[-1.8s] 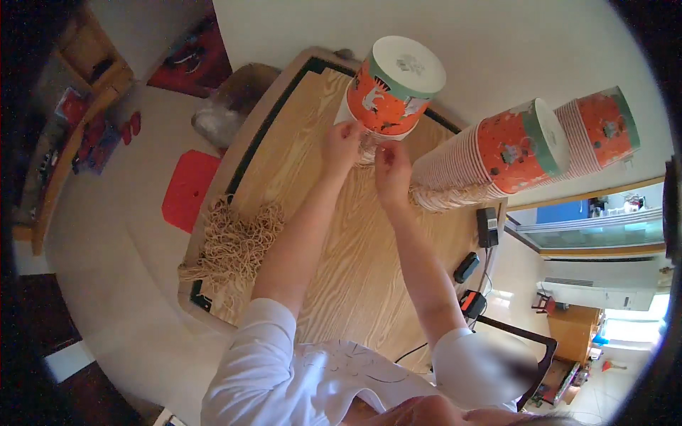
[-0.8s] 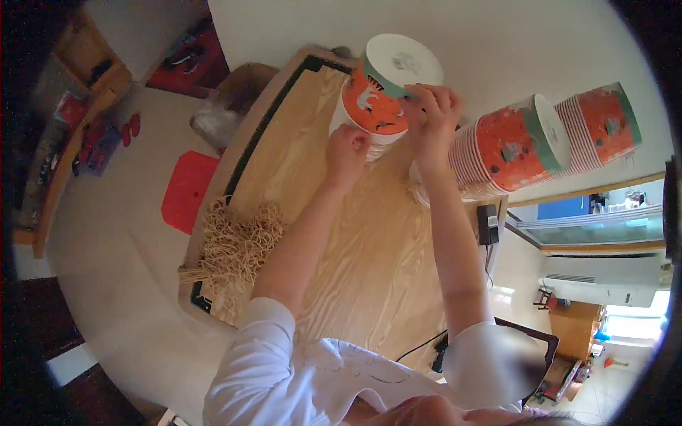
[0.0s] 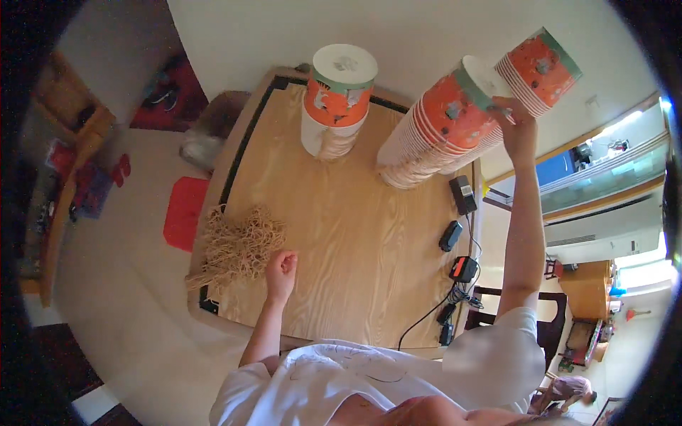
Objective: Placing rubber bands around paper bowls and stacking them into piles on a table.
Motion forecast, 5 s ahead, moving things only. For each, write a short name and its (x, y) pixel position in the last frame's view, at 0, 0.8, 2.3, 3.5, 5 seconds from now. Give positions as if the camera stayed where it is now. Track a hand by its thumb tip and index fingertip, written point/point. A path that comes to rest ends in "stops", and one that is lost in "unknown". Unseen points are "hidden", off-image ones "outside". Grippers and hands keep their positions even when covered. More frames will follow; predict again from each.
orange paper bowl with green band: (465, 103) (397, 219) (334, 265) (352, 274) (385, 53)
left hand: (294, 258)/(294, 255) (363, 269)/(369, 258) (311, 305)/(320, 300) (345, 315)/(347, 302) (311, 177)/(308, 159)
right hand: (493, 111)/(497, 102) (462, 230)/(476, 220) (350, 321)/(348, 314) (359, 311)/(362, 307) (428, 95)/(445, 49)

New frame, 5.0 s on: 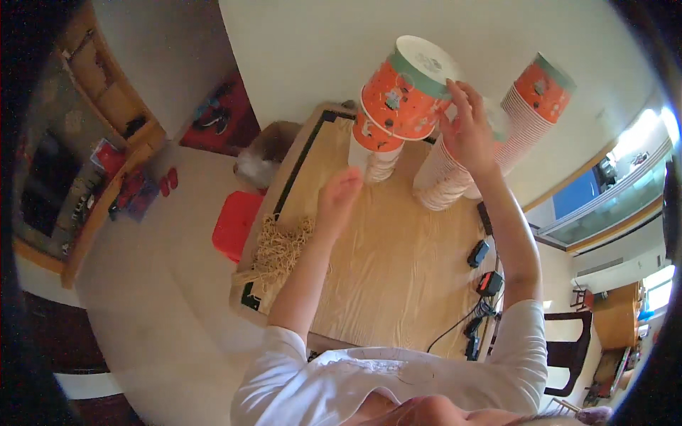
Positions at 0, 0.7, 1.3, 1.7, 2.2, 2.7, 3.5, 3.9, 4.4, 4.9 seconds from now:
orange paper bowl with green band: (411, 89) (381, 107) (382, 115) stops
orange paper bowl with green band: (490, 124) (490, 124) (490, 124) (490, 124) (490, 124) (490, 124) (481, 125) (462, 166) (364, 233) (364, 275)
left hand: (359, 184)/(356, 172) (355, 121)/(352, 113) (375, 155)/(367, 151) (371, 157)/(367, 155) (373, 155)/(370, 154) (364, 163)/(363, 158) (372, 252)/(372, 242) (406, 256)/(409, 231) (369, 261)/(363, 244) (359, 293)/(354, 273)
right hand: (445, 119)/(452, 84) (407, 125)/(397, 104) (407, 129)/(398, 108) (406, 127)/(398, 106) (406, 131)/(396, 108) (412, 136)/(398, 112) (508, 128)/(510, 122) (514, 186)/(517, 168) (381, 296)/(387, 277) (402, 295)/(400, 293)

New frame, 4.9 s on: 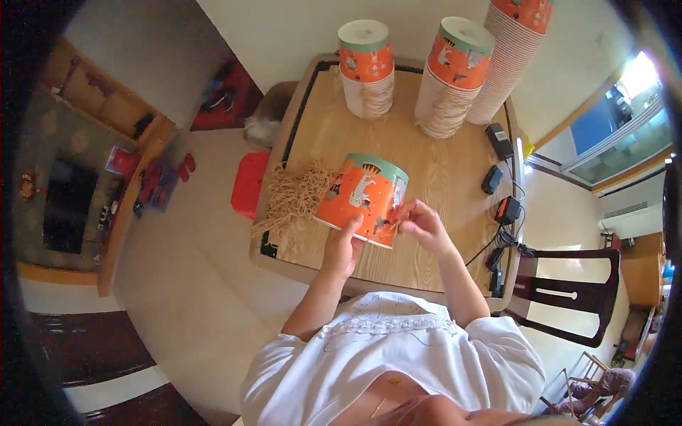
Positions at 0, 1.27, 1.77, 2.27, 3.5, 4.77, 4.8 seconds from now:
orange paper bowl with green band: (362, 199) (376, 193) (370, 175) (377, 66) (366, 47) stops
left hand: (357, 216)/(353, 199) (371, 234)/(373, 223) (336, 209)/(341, 185) (345, 141)/(344, 120) (354, 87)/(345, 60) (371, 133)/(372, 114) (371, 140)/(371, 122)
right hand: (403, 216)/(401, 214) (394, 229)/(395, 224) (425, 177)/(431, 146) (436, 64)/(418, 40) (403, 39)/(382, 26) (391, 51)/(371, 37) (391, 51)/(371, 37)

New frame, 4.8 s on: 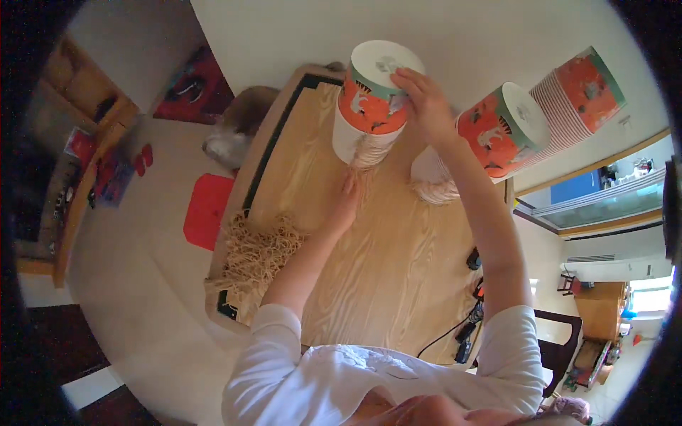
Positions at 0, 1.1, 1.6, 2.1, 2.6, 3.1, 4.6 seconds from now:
orange paper bowl with green band: (503, 130) (585, 139) (368, 255) (354, 288) (350, 290) (362, 296) (422, 181)
left hand: (355, 194)/(360, 172) (380, 277)/(379, 257) (365, 295)/(360, 269) (364, 330)/(356, 300) (355, 317)/(352, 302) (364, 329)/(362, 312) (330, 257)/(331, 235)
right hand: (415, 101)/(395, 76) (613, 176)/(623, 156) (401, 326)/(404, 313) (386, 318)/(381, 315) (379, 343)/(377, 338) (379, 330)/(383, 326) (479, 205)/(475, 176)

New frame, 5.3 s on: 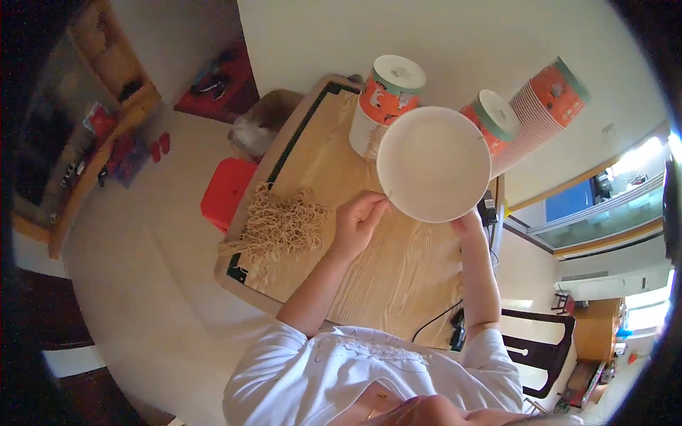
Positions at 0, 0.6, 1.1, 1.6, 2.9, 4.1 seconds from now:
orange paper bowl with green band: (434, 164) (426, 181) (448, 80) (404, 67) (394, 87) (395, 91)
left hand: (388, 207)/(391, 203) (375, 214)/(375, 206) (361, 176)/(362, 164) (382, 135)/(375, 135) (372, 128)/(374, 122) (416, 188)/(419, 182)
right hand: (453, 191)/(447, 180) (443, 209)/(442, 192) (497, 95)/(494, 73) (442, 72)/(433, 55) (429, 92)/(419, 69) (503, 131)/(505, 127)

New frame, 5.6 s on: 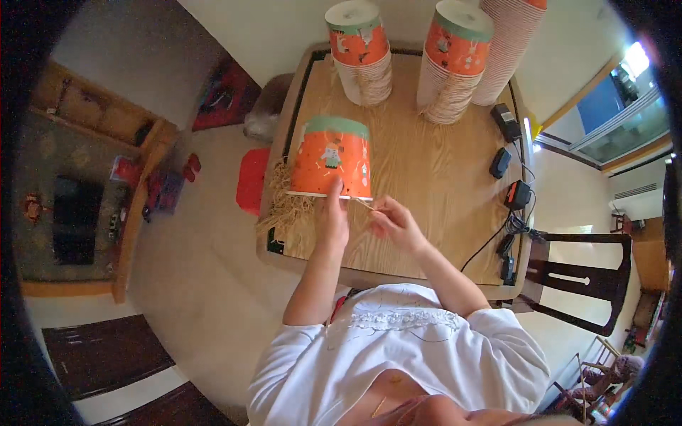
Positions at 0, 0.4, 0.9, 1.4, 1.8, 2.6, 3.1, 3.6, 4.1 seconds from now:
orange paper bowl with green band: (332, 160) (357, 190) (370, 200) (367, 222) (384, 216) (368, 203) (364, 143) (369, 127) (364, 128)
left hand: (334, 180)/(333, 172) (331, 194)/(337, 186) (363, 211)/(360, 196) (369, 214)/(370, 204) (365, 218)/(368, 214) (350, 212)/(352, 208) (353, 168)/(351, 158) (335, 143)/(331, 132) (330, 144)/(328, 135)
right hand: (373, 216)/(368, 214) (391, 215)/(391, 212) (386, 222)/(383, 216) (387, 208)/(386, 202) (379, 220)/(379, 214) (397, 212)/(399, 203) (395, 167)/(406, 133) (394, 167)/(371, 174) (411, 167)/(414, 149)

